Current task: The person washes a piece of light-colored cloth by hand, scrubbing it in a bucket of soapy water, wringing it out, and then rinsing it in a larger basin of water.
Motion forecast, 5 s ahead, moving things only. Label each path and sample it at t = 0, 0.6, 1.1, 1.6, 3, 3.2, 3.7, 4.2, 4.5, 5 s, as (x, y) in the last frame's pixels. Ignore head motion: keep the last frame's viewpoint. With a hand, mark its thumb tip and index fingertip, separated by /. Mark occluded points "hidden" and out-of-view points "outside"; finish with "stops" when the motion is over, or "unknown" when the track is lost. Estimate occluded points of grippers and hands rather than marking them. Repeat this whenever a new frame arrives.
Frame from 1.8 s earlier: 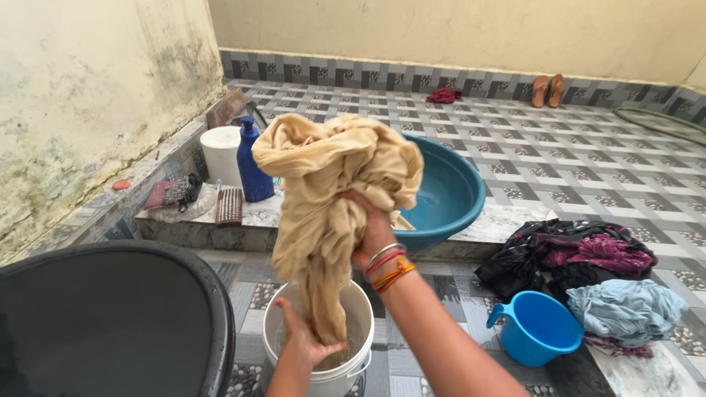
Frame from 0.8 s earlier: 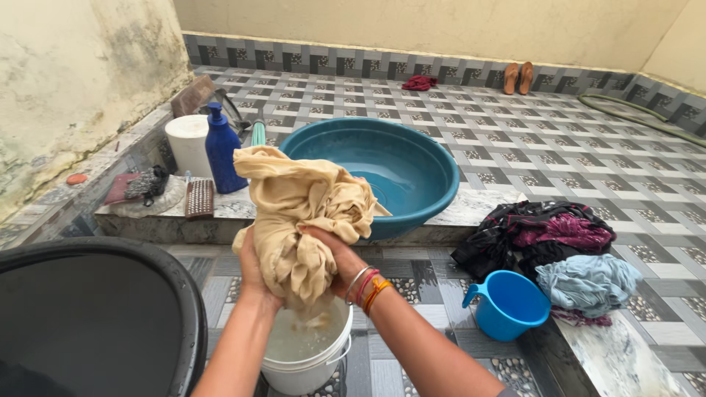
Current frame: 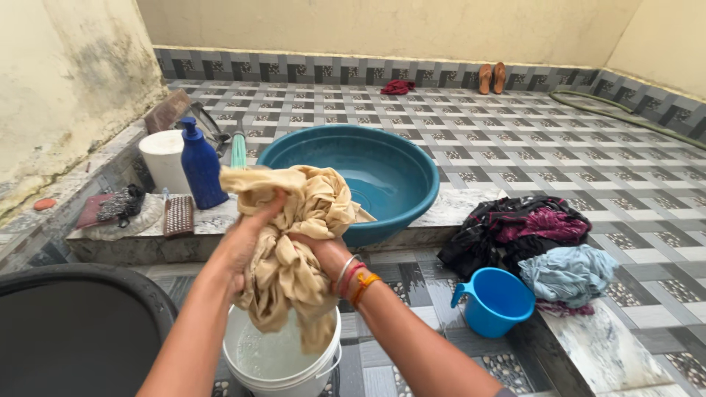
large beige cloth garment: (296, 237) (286, 247) (264, 209) (264, 206) outside outside outside outside outside outside
left hand: (277, 195)/(281, 200) (246, 217)/(278, 217) (187, 198)/(241, 183) (205, 209)/(237, 200) outside outside outside outside outside (137, 305)/(120, 271)
right hand: (289, 229)/(285, 225) (297, 213)/(273, 225) (307, 174)/(283, 171) (309, 163)/(282, 161) outside outside/(6, 355) outside/(65, 389) outside/(58, 383) (63, 339)/(65, 328) (192, 281)/(180, 261)

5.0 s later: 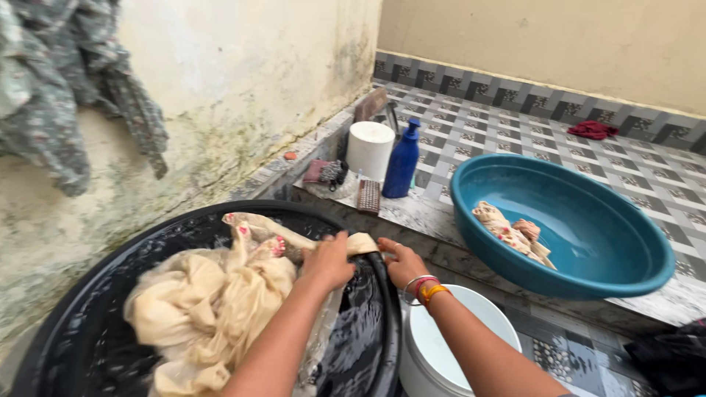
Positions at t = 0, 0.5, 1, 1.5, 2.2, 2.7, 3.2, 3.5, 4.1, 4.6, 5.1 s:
large beige cloth garment: (232, 300) (261, 294) (259, 313) (241, 321) (242, 318) (227, 306) (220, 297) (216, 281) (202, 301) (224, 281) (214, 293)
left hand: (353, 261)/(348, 230) (256, 177)/(259, 172) (220, 218)/(203, 194) (248, 383)/(260, 275) (251, 295)/(263, 272) (193, 226)/(189, 212) (166, 320)/(186, 299) (53, 228)/(82, 236) (184, 253)/(98, 214) (118, 311)/(137, 306) (169, 309)/(203, 292)
right hand: (385, 259)/(379, 238) (360, 213)/(364, 217) (344, 238)/(341, 218) (320, 347)/(308, 271) (314, 316)/(313, 285) (266, 306)/(265, 275) (326, 223)/(325, 237) (366, 190)/(359, 204) (254, 278)/(263, 263) (338, 192)/(325, 201) (274, 253)/(290, 233)

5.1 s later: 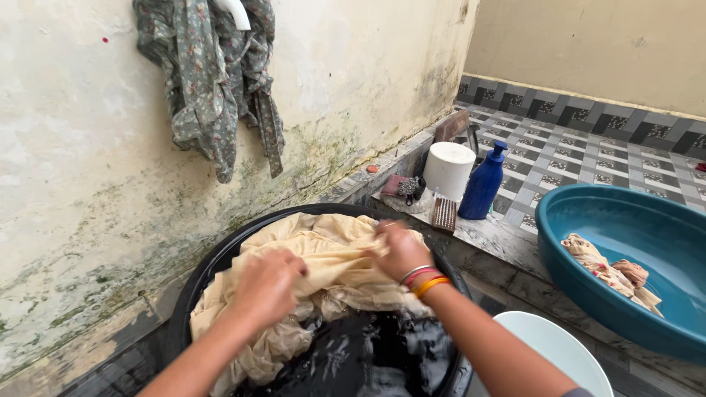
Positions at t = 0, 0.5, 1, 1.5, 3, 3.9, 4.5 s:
large beige cloth garment: (312, 278) (312, 278) (315, 263) (319, 285) (322, 289) (324, 301) (339, 288)
left hand: (278, 284)/(302, 275) (279, 304)/(289, 242) (223, 216)/(234, 223) (268, 247)/(276, 231) (301, 203)/(306, 223) (349, 334)/(317, 277) (324, 208)/(320, 216)
right hand: (364, 252)/(379, 237) (337, 280)/(344, 252) (407, 188)/(393, 193) (386, 228)/(379, 220) (359, 217)/(353, 216) (380, 327)/(366, 266) (397, 209)/(392, 212)

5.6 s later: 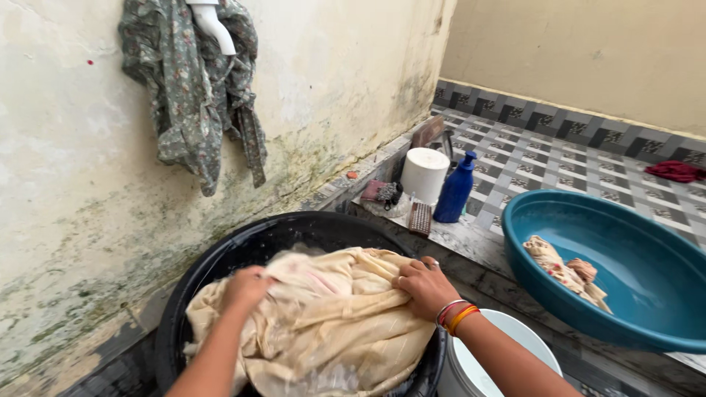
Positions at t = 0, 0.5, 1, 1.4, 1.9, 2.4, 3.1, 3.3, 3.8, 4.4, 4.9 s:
large beige cloth garment: (320, 314) (327, 289) (327, 281) (336, 290) (338, 274) (332, 305) (337, 295) (341, 290) (340, 295) (331, 274) (337, 282)
left hand: (276, 279)/(269, 275) (304, 197)/(312, 188) (262, 214)/(268, 219) (325, 217)/(331, 218) (307, 182)/(314, 182) (348, 235)/(349, 237) (314, 246)/(321, 240) (312, 237)/(304, 214) (360, 244)/(353, 251) (258, 154)/(257, 151) (347, 220)/(340, 211)
right hand: (405, 304)/(393, 289) (347, 272)/(353, 227) (383, 221)/(377, 214) (358, 245)/(354, 231) (412, 187)/(401, 189) (401, 229)/(407, 221) (376, 201)/(367, 210) (385, 195)/(367, 205) (365, 232)/(362, 206) (388, 269)/(387, 224) (375, 187)/(362, 189)

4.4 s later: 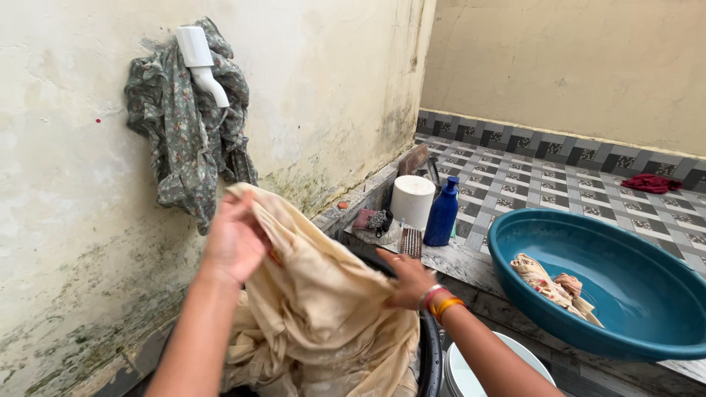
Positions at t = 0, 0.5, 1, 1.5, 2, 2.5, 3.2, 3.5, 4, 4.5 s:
large beige cloth garment: (325, 303) (332, 312) (347, 317) (329, 312) (333, 306) (338, 311) stops
left hand: (251, 193)/(250, 190) (338, 249)/(332, 241) (331, 243)/(339, 236) (337, 232)/(337, 200) (319, 238)/(290, 212) (333, 233)/(330, 220) (341, 248)/(335, 238) (308, 237)/(313, 232) (331, 243)/(327, 239) (305, 232)/(315, 228)
right hand: (382, 295)/(378, 250) (363, 216)/(352, 219) (365, 223)/(380, 209) (338, 269)/(333, 260) (367, 228)/(365, 236) (355, 211)/(341, 192) (367, 213)/(362, 207) (351, 248)/(340, 240) (356, 253)/(341, 221) (369, 251)/(333, 246)

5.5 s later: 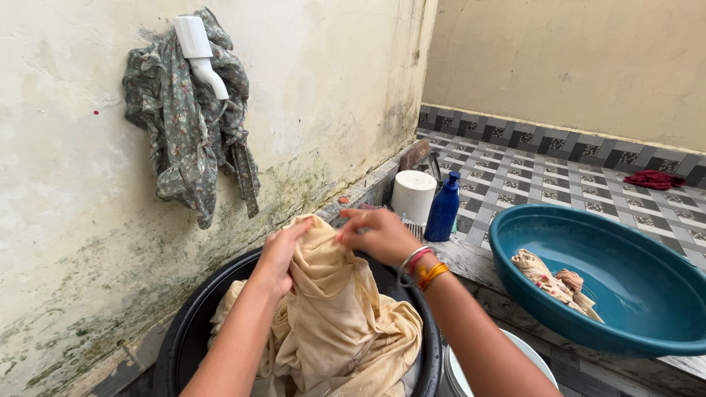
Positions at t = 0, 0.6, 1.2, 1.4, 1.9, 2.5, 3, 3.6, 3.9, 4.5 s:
large beige cloth garment: (333, 314) (336, 298) (333, 305) (331, 304) (333, 308) (333, 304) (331, 303) (338, 304) stops
left hand: (309, 219)/(317, 226) (340, 214)/(336, 215) (314, 207)/(318, 209) (318, 199)/(320, 204) (326, 221)/(335, 219) (324, 201)/(333, 208) (307, 201)/(310, 203) (345, 230)/(334, 232) (346, 220)/(332, 220) (316, 209)/(320, 216)
right hand: (347, 242)/(341, 241) (374, 199)/(363, 202) (362, 218)/(363, 203) (356, 229)/(375, 242) (364, 220)/(352, 218) (377, 222)/(362, 216) (340, 253)/(346, 228) (367, 208)/(353, 207) (370, 207)/(359, 208) (369, 208)/(348, 206)

